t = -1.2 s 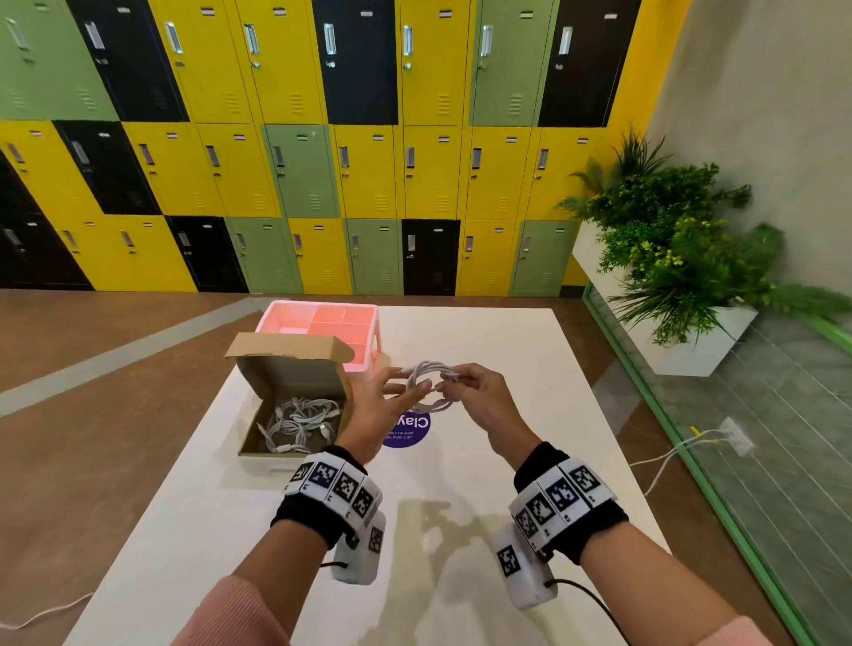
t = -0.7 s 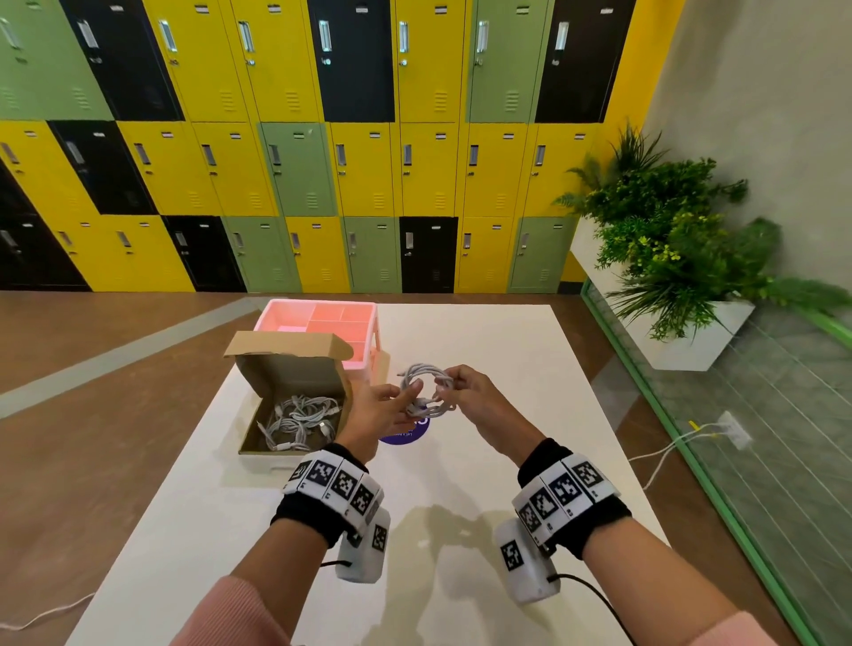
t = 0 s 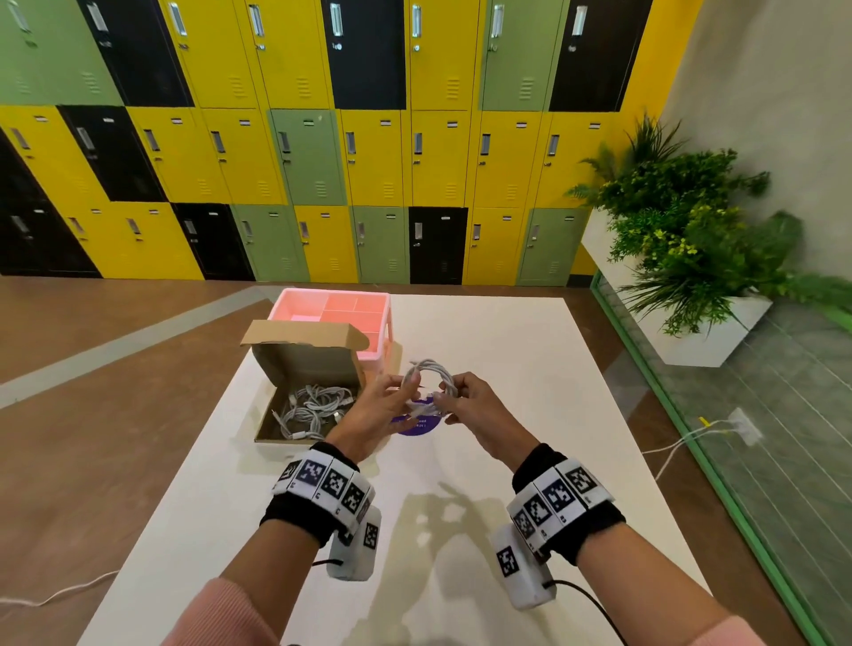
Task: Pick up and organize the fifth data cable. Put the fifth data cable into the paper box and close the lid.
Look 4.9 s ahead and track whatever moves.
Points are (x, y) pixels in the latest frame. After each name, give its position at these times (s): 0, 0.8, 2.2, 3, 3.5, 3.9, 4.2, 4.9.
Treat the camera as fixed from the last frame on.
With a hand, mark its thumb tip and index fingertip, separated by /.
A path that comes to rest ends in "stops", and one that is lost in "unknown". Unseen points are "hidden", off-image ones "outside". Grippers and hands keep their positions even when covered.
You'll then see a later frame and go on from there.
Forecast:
coiled white data cable: (429, 386) (319, 424) (297, 407) hidden hidden hidden hidden hidden
brown cardboard box with lid: (310, 392) (310, 392) (297, 379) (296, 401) stops
left hand: (418, 374)/(421, 383) (306, 429)/(298, 422) (261, 361)/(247, 340) (254, 456)/(268, 385) (266, 437)/(273, 400) (265, 436)/(276, 400) (255, 439)/(278, 403) (277, 431)/(280, 409)
right hand: (432, 394)/(442, 389) (335, 426)/(339, 419) (348, 361)/(363, 325) (349, 451)/(348, 387) (328, 436)/(337, 398) (343, 431)/(340, 403) (345, 435)/(343, 410) (336, 440)/(341, 417)

